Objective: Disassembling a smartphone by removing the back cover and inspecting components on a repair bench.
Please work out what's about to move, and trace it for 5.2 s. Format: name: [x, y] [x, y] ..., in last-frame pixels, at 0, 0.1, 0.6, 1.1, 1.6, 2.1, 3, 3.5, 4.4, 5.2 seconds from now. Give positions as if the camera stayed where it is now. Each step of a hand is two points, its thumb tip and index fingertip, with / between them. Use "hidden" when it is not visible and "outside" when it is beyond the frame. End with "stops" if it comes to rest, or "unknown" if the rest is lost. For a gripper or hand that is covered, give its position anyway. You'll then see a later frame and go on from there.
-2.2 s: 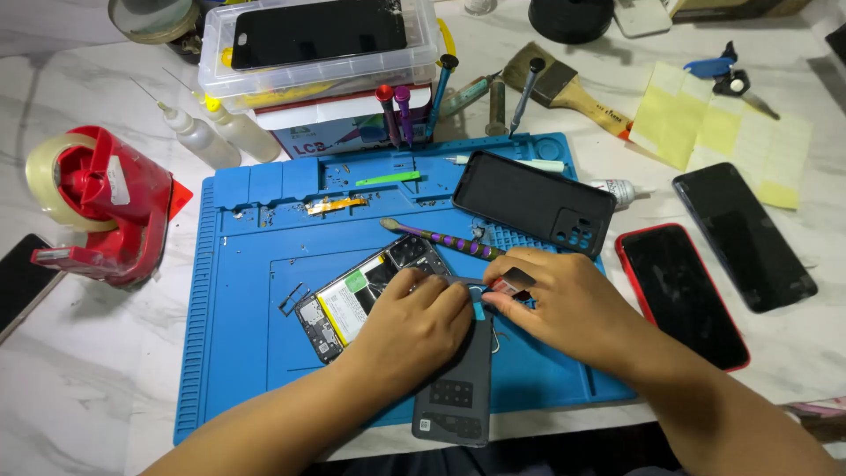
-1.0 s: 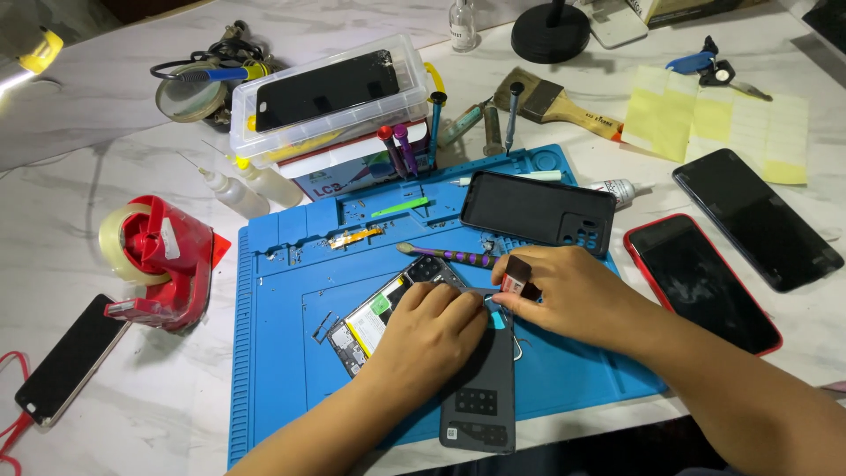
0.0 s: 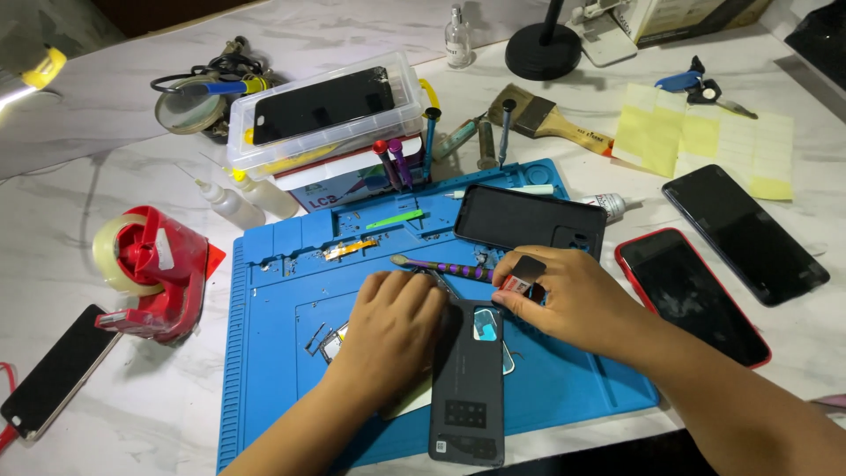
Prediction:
opened smartphone with exposed battery: [390, 327] [396, 321] [392, 327] [403, 324] [405, 320] [400, 308] [437, 308] [448, 331] [436, 303] [445, 318]
gray phone back cover: [468, 382] [468, 382] [468, 382] [461, 391] [481, 248] [476, 220] [446, 222] stops
flat metal pry tool with red label: [522, 278] [526, 280] [505, 307] [495, 318] [582, 228] [546, 258] [511, 254] stops
left hand: [435, 311]/[433, 307] [430, 293]/[418, 300] [386, 283]/[381, 272] [413, 366]/[409, 258] [397, 362]/[412, 252] [403, 355]/[386, 216] [442, 351]/[407, 231] [438, 313]/[440, 273] [457, 319]/[445, 286] [455, 329]/[453, 294]
right hand: [495, 294]/[497, 290] [497, 293]/[503, 289] [537, 300]/[516, 295] [504, 331]/[502, 317] [561, 205]/[560, 181] [535, 222]/[525, 201] [483, 294]/[460, 276] [498, 275]/[474, 269] [480, 328]/[464, 321] [484, 338]/[480, 346]

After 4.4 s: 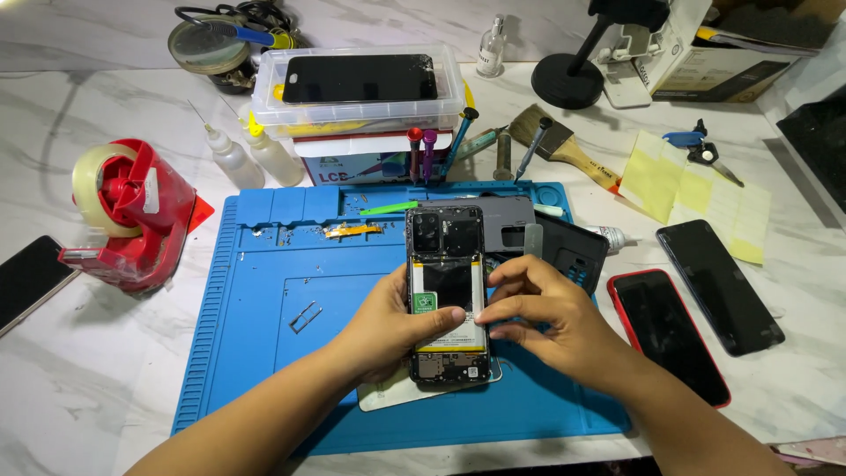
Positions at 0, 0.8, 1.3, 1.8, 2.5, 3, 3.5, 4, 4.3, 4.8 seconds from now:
opened smartphone with exposed battery: [447, 296] [454, 312] [447, 305] [450, 316] [458, 318] [452, 309] [446, 294] [447, 319] stops
left hand: [470, 315]/[459, 281] [467, 324]/[464, 291] [461, 322]/[457, 285] [459, 334]/[461, 293] [464, 340]/[466, 301] [459, 330]/[463, 289] [447, 315]/[454, 272] [454, 342]/[461, 305] [456, 337]/[462, 298] [455, 332]/[464, 291]
right hand: [492, 327]/[478, 317] [494, 338]/[491, 345] [544, 317]/[541, 325] [504, 353]/[494, 342] [487, 356]/[485, 354] [556, 320]/[554, 336] [507, 336]/[468, 325] [469, 369]/[469, 363] [470, 355]/[464, 348] [505, 353]/[499, 352]

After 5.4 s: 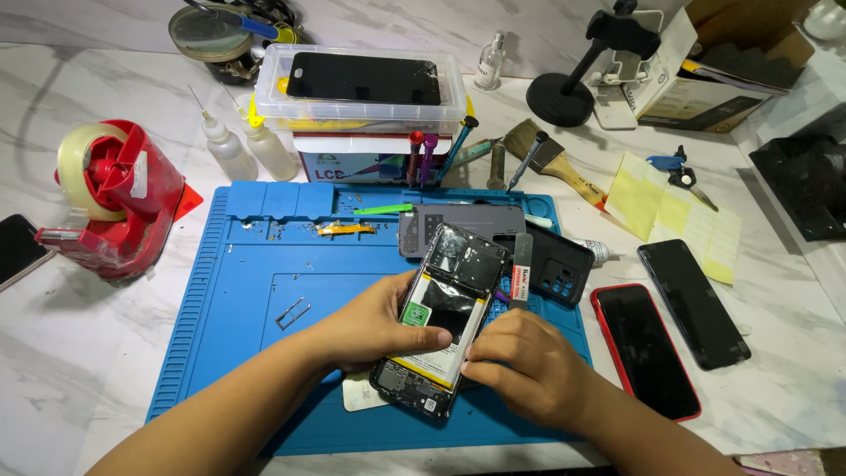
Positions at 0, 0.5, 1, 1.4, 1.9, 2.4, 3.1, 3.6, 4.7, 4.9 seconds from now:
opened smartphone with exposed battery: [440, 323] [439, 309] [434, 294] [436, 301] [401, 255] [416, 268] [425, 279] [427, 285] [458, 313] [462, 320]
left hand: [450, 340]/[457, 300] [455, 323]/[452, 290] [449, 311]/[446, 271] [450, 319]/[449, 281] [418, 267]/[401, 242] [429, 284]/[418, 247] [440, 300]/[429, 259] [437, 310]/[433, 264] [460, 346]/[458, 307] [461, 351]/[462, 313]
right hand: [478, 374]/[466, 366] [481, 332]/[476, 343] [495, 323]/[492, 316] [478, 340]/[467, 337] [492, 333]/[479, 349] [475, 359]/[479, 340] [504, 342]/[494, 360] [520, 369]/[522, 355] [503, 319]/[512, 301] [511, 312]/[515, 306]

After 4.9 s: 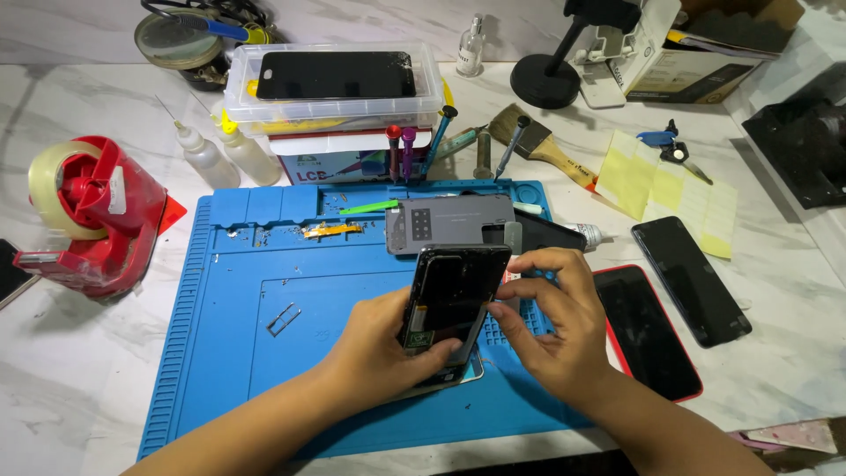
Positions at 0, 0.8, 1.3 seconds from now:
opened smartphone with exposed battery: [449, 313] [449, 329] [442, 330]
right hand: [495, 302]/[500, 296] [508, 313]/[499, 324] [505, 317]/[500, 326]

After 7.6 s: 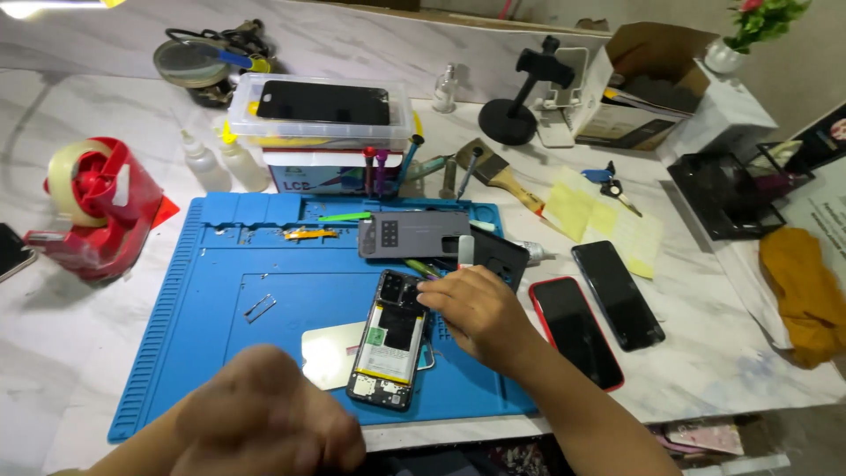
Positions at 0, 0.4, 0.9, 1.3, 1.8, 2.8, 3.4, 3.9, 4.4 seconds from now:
smartphone in red case: [576, 333] [576, 333] [561, 333] [510, 379] [504, 382] stops
right hand: [431, 299]/[424, 303] [532, 283]/[545, 258] [536, 344]/[576, 311] [491, 390]/[531, 348] [517, 435]/[536, 348] [530, 444]/[497, 394] [548, 415]/[520, 390] [538, 362]/[528, 354] [531, 365]/[507, 347]

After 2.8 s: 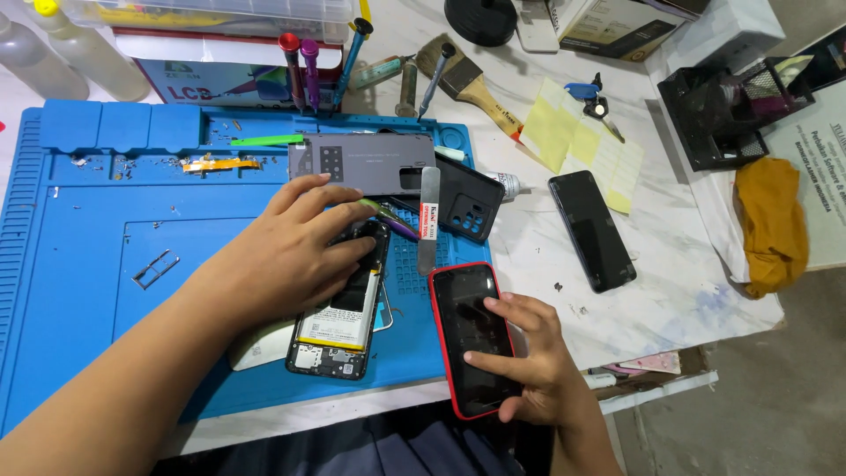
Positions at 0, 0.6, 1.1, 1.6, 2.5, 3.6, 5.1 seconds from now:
left hand: [352, 267]/[371, 244] [333, 227]/[337, 234] [244, 165]/[283, 151] unknown
right hand: [510, 421]/[471, 359] [534, 393]/[496, 354] [521, 328]/[508, 315] [513, 332]/[482, 305] [549, 333]/[500, 298] [529, 335]/[482, 300] [550, 348]/[497, 311]

